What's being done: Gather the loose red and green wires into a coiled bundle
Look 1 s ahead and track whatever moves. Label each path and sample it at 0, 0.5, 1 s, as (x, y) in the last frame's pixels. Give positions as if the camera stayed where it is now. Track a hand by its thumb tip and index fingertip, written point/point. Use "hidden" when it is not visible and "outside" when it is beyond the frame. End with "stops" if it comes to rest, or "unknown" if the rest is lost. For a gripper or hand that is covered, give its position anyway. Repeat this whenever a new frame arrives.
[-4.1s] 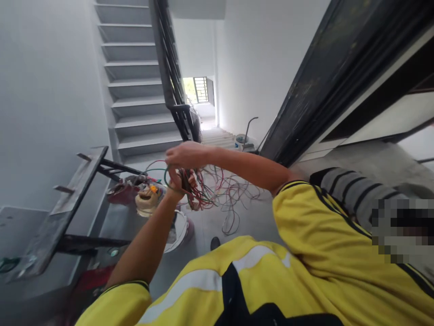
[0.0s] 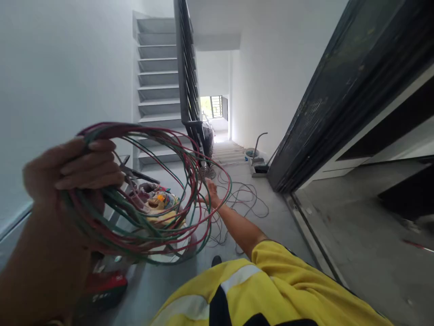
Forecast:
red and green wire bundle: hidden (91, 171) (170, 197)

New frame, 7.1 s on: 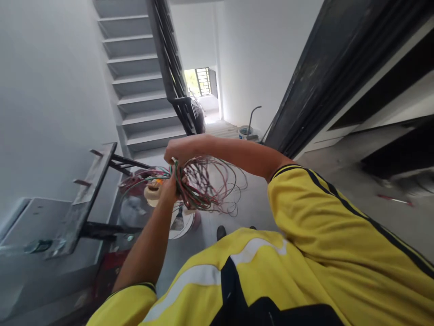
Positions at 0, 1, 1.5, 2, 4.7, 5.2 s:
red and green wire bundle: (193, 183) (144, 180) (68, 171) (187, 188) (177, 124) (132, 132)
left hand: (177, 166)/(181, 176) (140, 172)/(129, 176) unknown
right hand: (180, 168)/(174, 169) (242, 151)/(243, 154) (233, 192)/(235, 194) (214, 176)/(219, 172) (209, 106)/(208, 107) (210, 119)/(210, 121)

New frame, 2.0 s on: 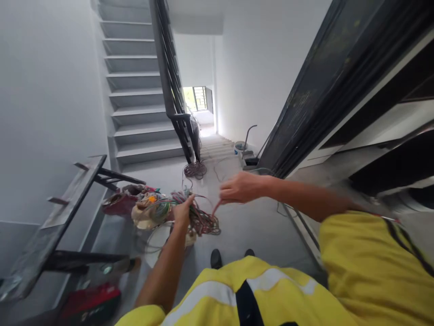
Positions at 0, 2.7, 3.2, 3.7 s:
red and green wire bundle: (189, 214) (177, 141) (128, 147) (192, 126)
left hand: (195, 194)/(192, 200) (179, 133)/(176, 138) unknown
right hand: (221, 202)/(225, 196) (209, 123)/(207, 125) (209, 135)/(209, 137) unknown

